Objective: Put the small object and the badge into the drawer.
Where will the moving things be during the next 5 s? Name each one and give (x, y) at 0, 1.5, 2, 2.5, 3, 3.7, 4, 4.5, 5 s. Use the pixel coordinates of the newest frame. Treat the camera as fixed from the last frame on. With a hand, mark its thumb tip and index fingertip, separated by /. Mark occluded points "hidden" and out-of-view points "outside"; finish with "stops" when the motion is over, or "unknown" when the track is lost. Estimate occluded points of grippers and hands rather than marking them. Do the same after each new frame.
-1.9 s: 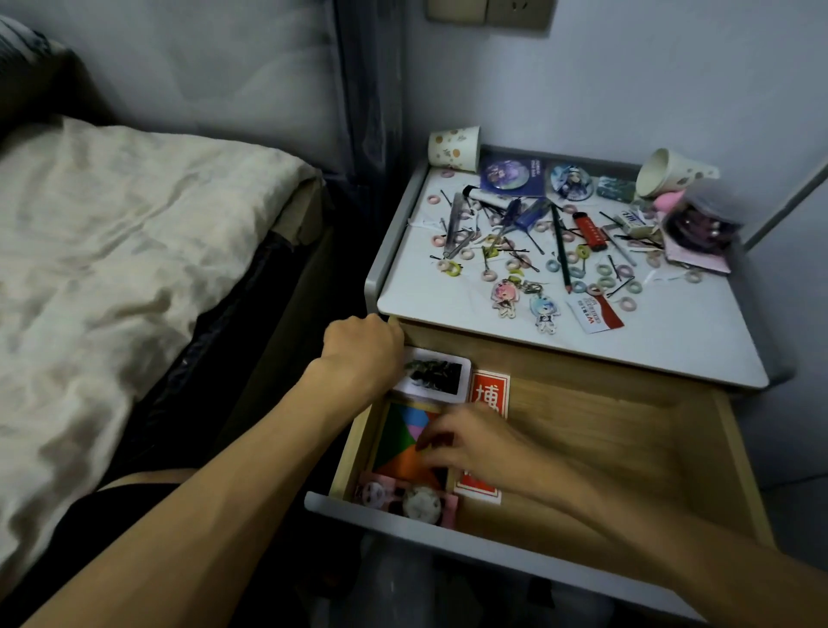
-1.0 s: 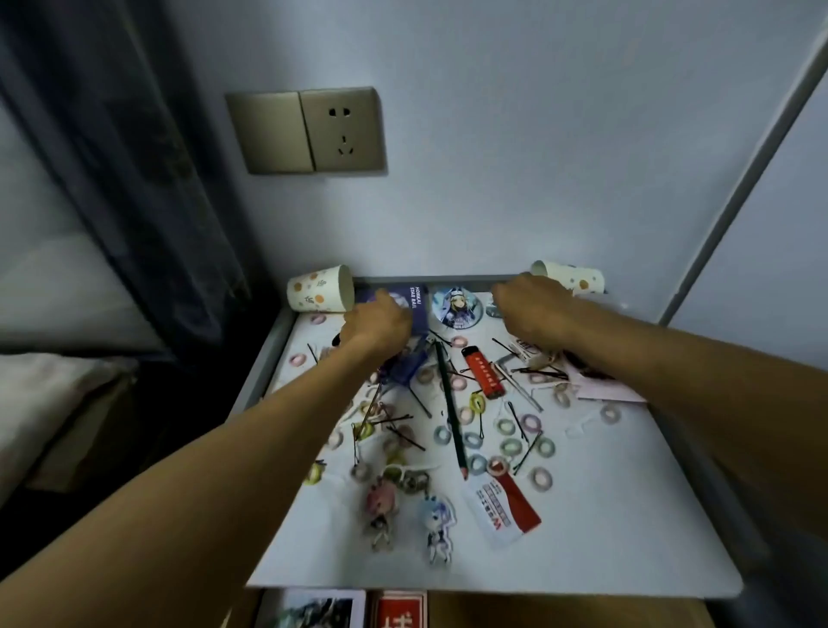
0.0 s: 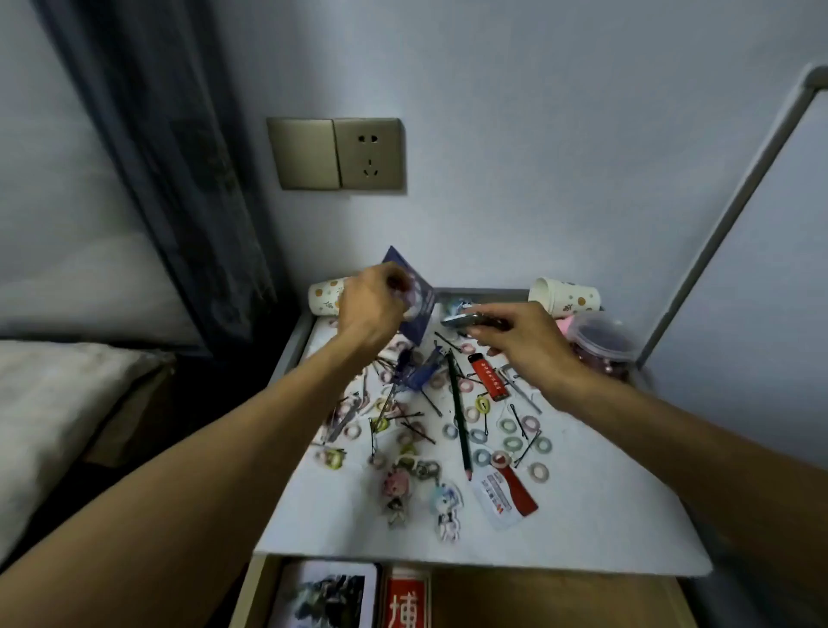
purple carded badge: (411, 295) (393, 560) outside (199, 606) (213, 609) (234, 599) (238, 581) (252, 565) outside
green patterned card: (468, 319) (379, 549) outside (297, 612) (285, 605) (298, 608) stops
red and white packet: (505, 495) (517, 497) (383, 612) (347, 598) (331, 598) (372, 610) (354, 596) (346, 610) (345, 608)
left hand: (403, 297)/(411, 286) (373, 541)/(376, 560) (292, 616)/(290, 621) (178, 604)/(179, 609) (194, 604)/(194, 602) (212, 596)/(211, 599) (201, 617)/(206, 604) (209, 619)/(212, 498) outside/(261, 592)
right hand: (469, 329)/(458, 311) (482, 491)/(500, 456) (350, 619)/(352, 608) (324, 608)/(334, 596) (305, 605)/(322, 591) (368, 600)/(370, 616) (350, 602)/(363, 611) (341, 605)/outside outside

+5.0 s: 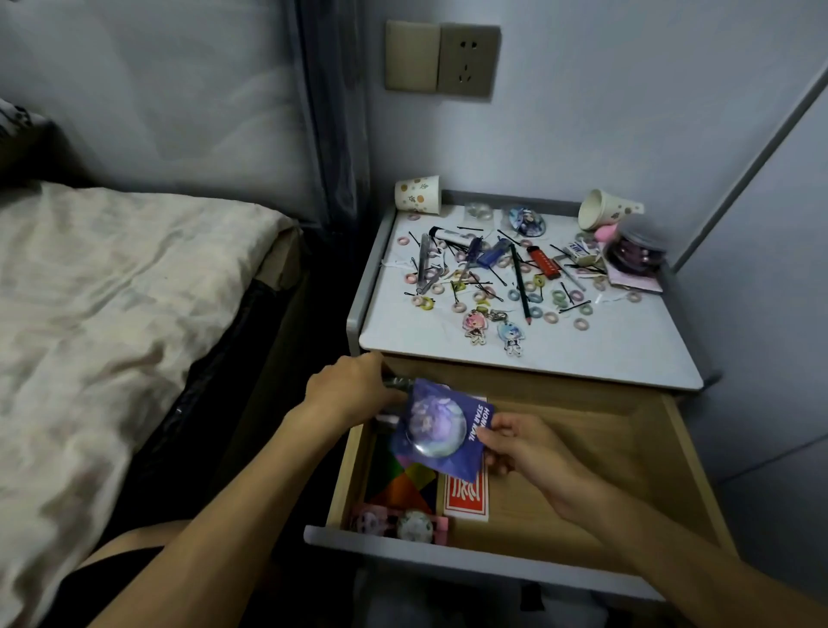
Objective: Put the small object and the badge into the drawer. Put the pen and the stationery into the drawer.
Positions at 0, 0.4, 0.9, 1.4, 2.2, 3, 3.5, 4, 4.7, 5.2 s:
purple carded badge: (440, 427) (408, 469) (401, 470) stops
clear-cased pen: (423, 263) (423, 263) (423, 263) (423, 263) hidden (424, 250) (405, 261) (414, 268) (474, 316) (456, 352)
green pencil: (521, 284) (521, 284) (521, 284) (521, 284) (524, 283) (514, 237) (494, 254) (495, 220) (517, 290) (536, 358)
blue-handled screwdriver: (474, 253) (474, 253) (474, 253) (474, 253) (474, 253) (474, 253) (474, 230) (474, 201) (516, 325) (481, 345)
left hand: (409, 398)/(386, 370) (410, 401)/(389, 369) (410, 401)/(397, 373) (405, 343)/(399, 340) (434, 250)/(429, 241) (429, 245)/(433, 240) (413, 255)/(418, 248) (424, 237)/(434, 243) (513, 277)/(515, 297) (492, 325)/(496, 334)
right hand: (476, 433)/(472, 441) (441, 460)/(436, 461) (433, 462)/(438, 464) (474, 400)/(483, 414) (531, 270)/(537, 252) (505, 227)/(514, 238) (471, 246)/(478, 245) (466, 210)/(478, 225) (499, 296)/(497, 298) (506, 329)/(493, 336)

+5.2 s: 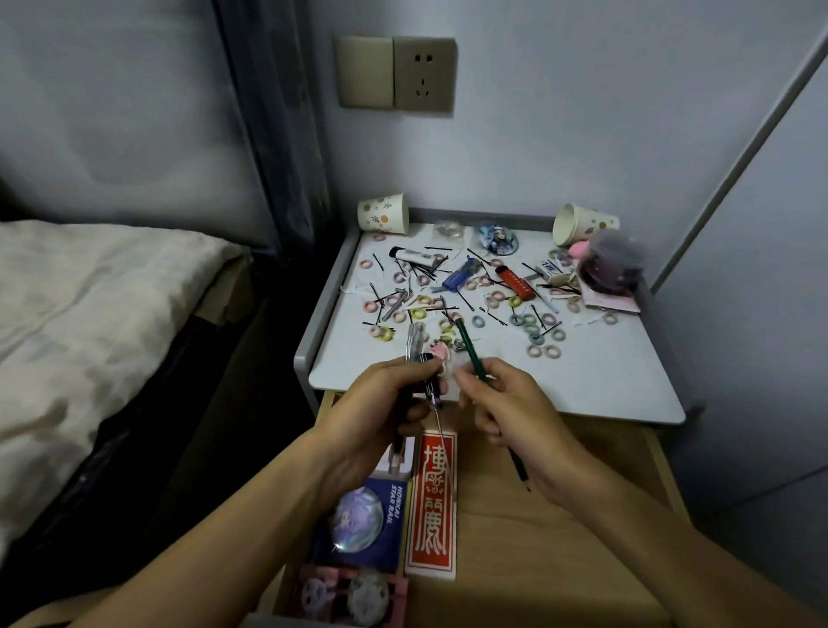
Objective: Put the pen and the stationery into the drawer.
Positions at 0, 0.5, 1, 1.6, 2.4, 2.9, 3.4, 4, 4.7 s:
clear-cased pen: (405, 395) (435, 385) (391, 353) (338, 382) (336, 385) (426, 420) (487, 433) (455, 464) (413, 515)
green pencil: (492, 401) (496, 388) (528, 337) (454, 503) (410, 504) (411, 522) (411, 522) (411, 522) hidden
blue-handled screwdriver: (432, 386) (452, 405) (413, 385) (369, 387) (369, 384) (450, 432) (413, 380) (400, 397) (367, 375)
left hand: (442, 365)/(449, 374) (465, 382)/(472, 389) (416, 350)/(424, 352) (359, 358)/(363, 355) (355, 358)/(361, 355) (429, 341)/(469, 410) (442, 368)/(439, 387) (438, 383)/(433, 406) (368, 366)/(376, 368)
right hand: (458, 369)/(447, 376) (462, 359)/(452, 359) (499, 308)/(496, 321) (441, 493)/(444, 496) (420, 473)/(419, 475) (476, 391)/(469, 387) (506, 370)/(484, 374) (446, 459)/(436, 460) (419, 480)/(428, 484)

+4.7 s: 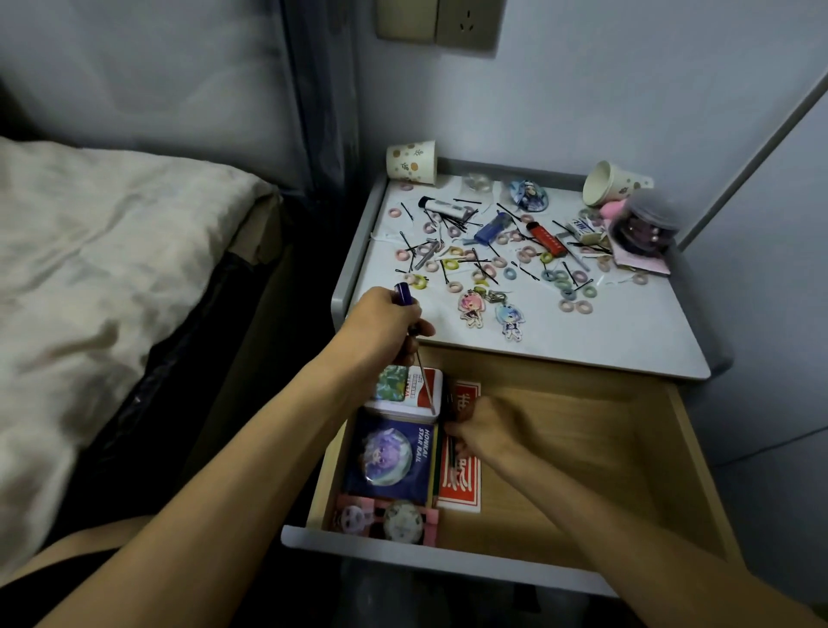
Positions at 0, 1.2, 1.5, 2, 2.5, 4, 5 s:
blue-handled screwdriver: (410, 317) (462, 388) (483, 407) (457, 395) (457, 406) hidden (460, 400)
blue lighter: (493, 228) (493, 228) (493, 228) (493, 228) (493, 228) (492, 230) (558, 306)
red lighter: (546, 238) (546, 238) (546, 238) (546, 238) (546, 238) (496, 218) (594, 286)
white lighter: (442, 207) (442, 207) (442, 207) (442, 207) (442, 207) (455, 221) hidden
left hand: (415, 307)/(424, 310) (470, 358)/(454, 381) (393, 369)/(369, 359) (390, 366)/(374, 362) (392, 353)/(377, 352) (448, 220)/(453, 197) (495, 306)/(507, 308)
right hand: (445, 425)/(453, 429) (458, 398)/(457, 388) (476, 413)/(484, 407) (456, 396)/(463, 396) (467, 391)/(467, 393) (502, 227)/(487, 217) (556, 289)/(560, 265)

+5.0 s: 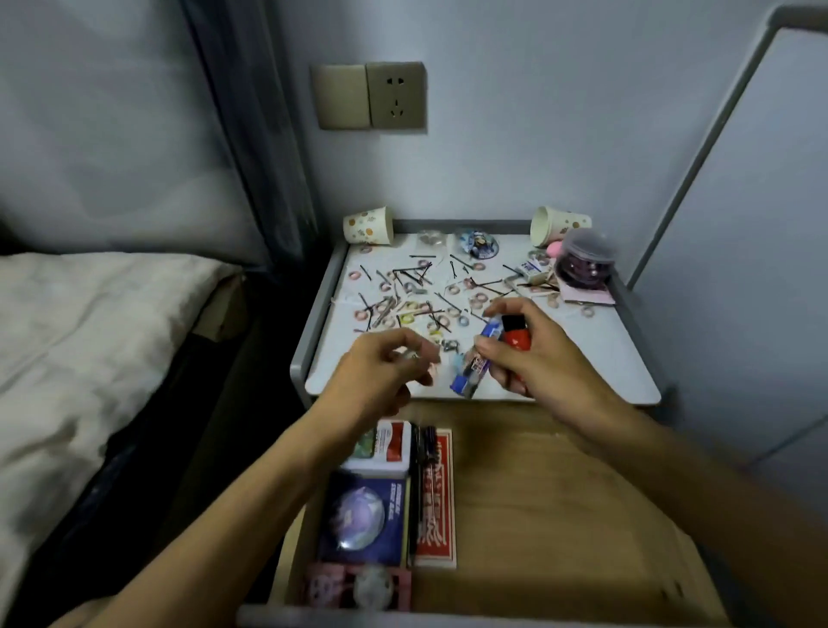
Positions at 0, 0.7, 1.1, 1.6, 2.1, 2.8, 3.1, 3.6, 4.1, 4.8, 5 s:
blue lighter: (476, 359) (447, 423) (435, 433) (454, 468) (447, 459) stops
red lighter: (516, 333) (489, 399) (476, 429) (482, 467) (467, 452) (471, 454) (491, 477) (470, 477) (471, 483) (457, 457) (459, 457)
white lighter: hidden hidden (391, 457) (384, 435) (378, 414) (376, 404) (414, 432) (412, 427) (392, 402) (370, 423) (375, 423)
left hand: (427, 362)/(437, 364) (450, 416)/(435, 449) (437, 417)/(436, 447) (408, 412)/(413, 442) (399, 418)/(399, 409) (402, 415)/(403, 427) (455, 447)/(458, 444) (454, 437)/(457, 442) (418, 406)/(416, 411) (373, 378)/(394, 396) (374, 378)/(394, 395)
right hand: (478, 341)/(479, 319) (456, 393)/(459, 390) (447, 438)/(440, 408) (457, 471)/(460, 484) (448, 460)/(450, 469) (450, 463)/(451, 473) (479, 453)/(447, 465) (458, 459)/(444, 462) (469, 474)/(466, 489) (456, 454)/(465, 458) (459, 455)/(469, 454)

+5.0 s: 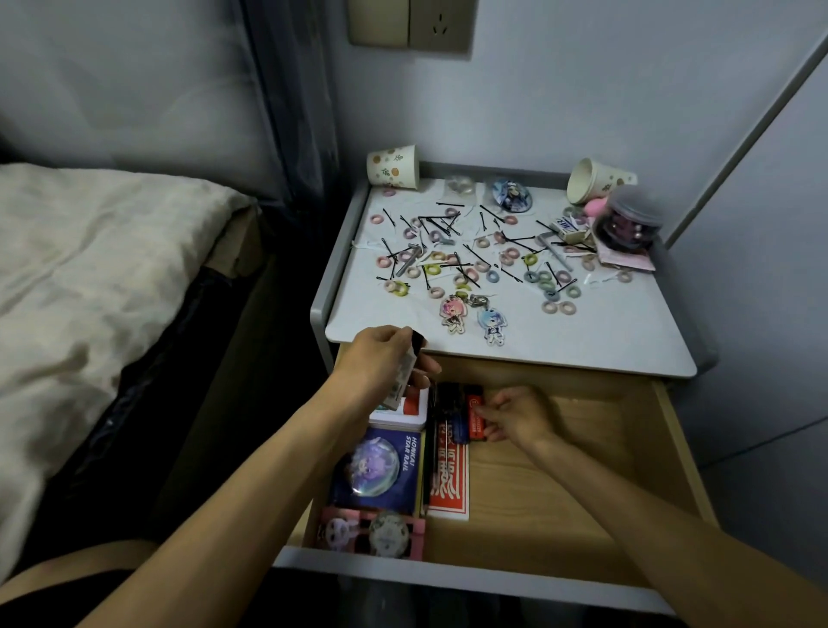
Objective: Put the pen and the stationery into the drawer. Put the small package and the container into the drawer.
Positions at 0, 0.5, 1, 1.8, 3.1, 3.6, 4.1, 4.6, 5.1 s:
white lighter: (402, 373) (468, 410) (463, 425) (491, 416) stops
silver nail clipper: (405, 263) (405, 263) (405, 263) (405, 263) (405, 263) (405, 263) (409, 257) (412, 252) (449, 343)
slim silver nail clipper: (555, 253) (555, 253) (555, 253) (555, 253) (548, 241) (555, 213) (546, 214) (547, 200) (507, 374)
small white eraser with blue label: (568, 229) (568, 229) (568, 229) (568, 229) (568, 229) hidden hidden hidden (523, 370)
left hand: (405, 326)/(424, 345) (467, 366)/(472, 387) (466, 379)/(461, 401) (404, 391)/(379, 380) (449, 230)/(455, 230) (400, 223)/(410, 218) (419, 245)/(408, 247) (414, 216)/(407, 218) (449, 319)/(456, 313)
right hand: (476, 412)/(487, 411) (475, 399)/(463, 411) (465, 413)/(461, 421) (489, 413)/(499, 411) (555, 249)/(555, 249) (566, 223)/(560, 219) (556, 236)/(564, 225) (557, 222)/(559, 206) (510, 386)/(512, 377)

